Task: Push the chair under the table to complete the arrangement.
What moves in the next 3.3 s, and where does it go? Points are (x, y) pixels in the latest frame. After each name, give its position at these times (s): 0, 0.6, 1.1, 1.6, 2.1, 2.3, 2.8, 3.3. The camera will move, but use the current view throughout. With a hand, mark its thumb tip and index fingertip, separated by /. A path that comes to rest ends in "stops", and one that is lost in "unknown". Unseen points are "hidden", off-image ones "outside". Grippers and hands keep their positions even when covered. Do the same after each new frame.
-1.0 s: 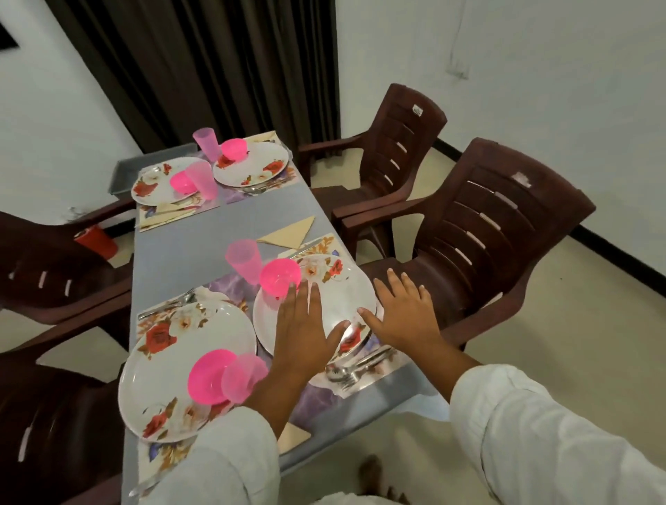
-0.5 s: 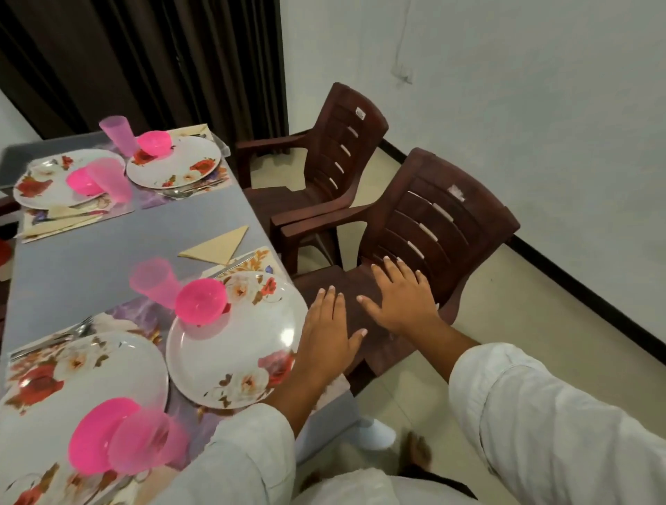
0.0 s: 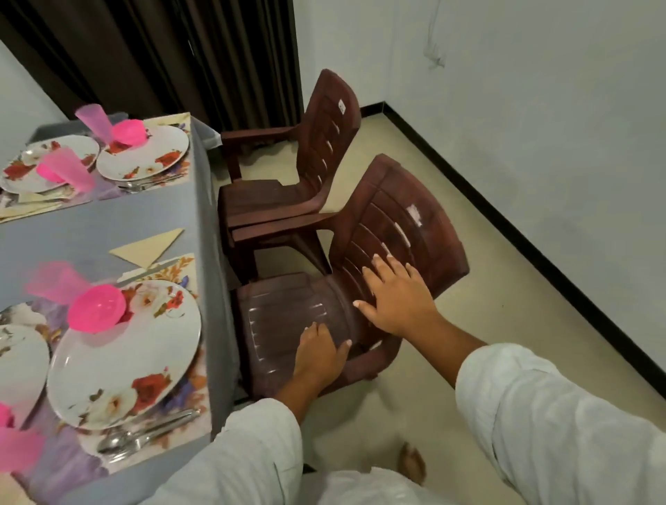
maroon plastic armchair: (338, 292) (338, 292) (351, 289) (352, 286) (344, 275) (339, 253) stops
maroon plastic armchair: (300, 182) (300, 182) (300, 182) (300, 182) (300, 182) (300, 182) (299, 193) (291, 194)
left hand: (347, 338)/(319, 325) (389, 266)/(372, 287) (393, 268)/(382, 294) (399, 288)/(399, 307) (372, 281)/(370, 305) (331, 192)/(334, 213) (339, 125)/(343, 136) (330, 135)/(332, 148)
right hand: (356, 297)/(366, 262) (380, 206)/(375, 186) (364, 190)/(357, 180) (355, 187)/(351, 180) (340, 192)/(333, 186) (315, 146)/(312, 143) (324, 94)/(321, 89) (310, 93)/(310, 86)

